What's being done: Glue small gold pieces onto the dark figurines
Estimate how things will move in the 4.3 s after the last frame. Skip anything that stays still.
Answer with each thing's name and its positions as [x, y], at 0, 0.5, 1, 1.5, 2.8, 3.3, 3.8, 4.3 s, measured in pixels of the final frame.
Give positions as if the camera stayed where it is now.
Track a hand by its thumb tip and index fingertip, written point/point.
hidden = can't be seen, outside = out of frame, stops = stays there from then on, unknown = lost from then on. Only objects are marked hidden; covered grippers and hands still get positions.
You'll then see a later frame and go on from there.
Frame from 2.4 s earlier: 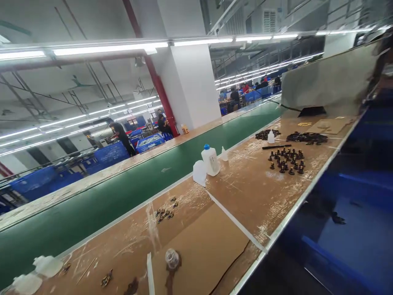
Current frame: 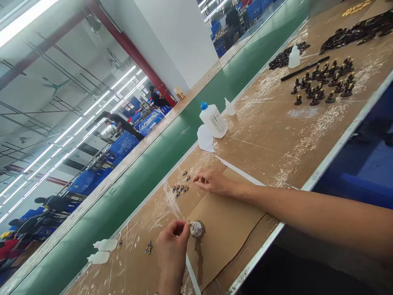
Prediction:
small gold metal piece: [190, 223] [187, 225] [187, 226] [180, 250] [180, 285] [180, 284] [180, 283] [181, 280]
left hand: [189, 222]/[189, 230] [188, 224]/[187, 233] [189, 225]/[188, 234] [175, 252]/[176, 254] [177, 286]/[173, 291] [178, 283]/[174, 289] [178, 282]/[175, 290] [180, 279]/[178, 288]

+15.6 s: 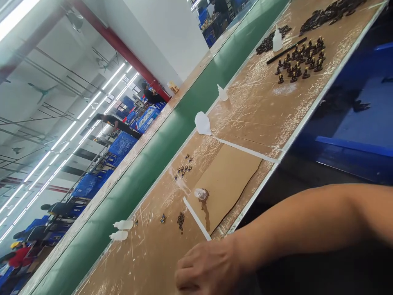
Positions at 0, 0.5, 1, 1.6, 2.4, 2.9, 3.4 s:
white plastic bottle with blue cap: hidden hidden hidden [199, 226] [200, 219] [201, 215] [198, 217]
small white-handled knife: hidden [241, 197] [237, 187] [242, 187] [241, 181] [242, 180] [243, 177]
right hand: [188, 293]/[184, 289] [265, 213]/[251, 219] [251, 212]/[246, 216] [257, 217]/[254, 222] [248, 207]/[251, 214] [249, 209]/[253, 216] [249, 207]/[255, 215]

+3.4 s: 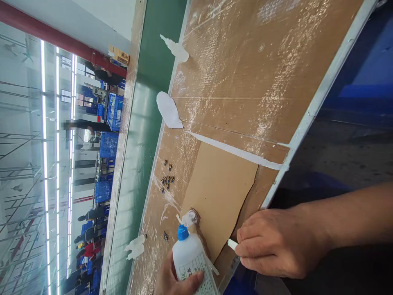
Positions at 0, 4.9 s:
white plastic bottle with blue cap: [192, 263] [166, 88]

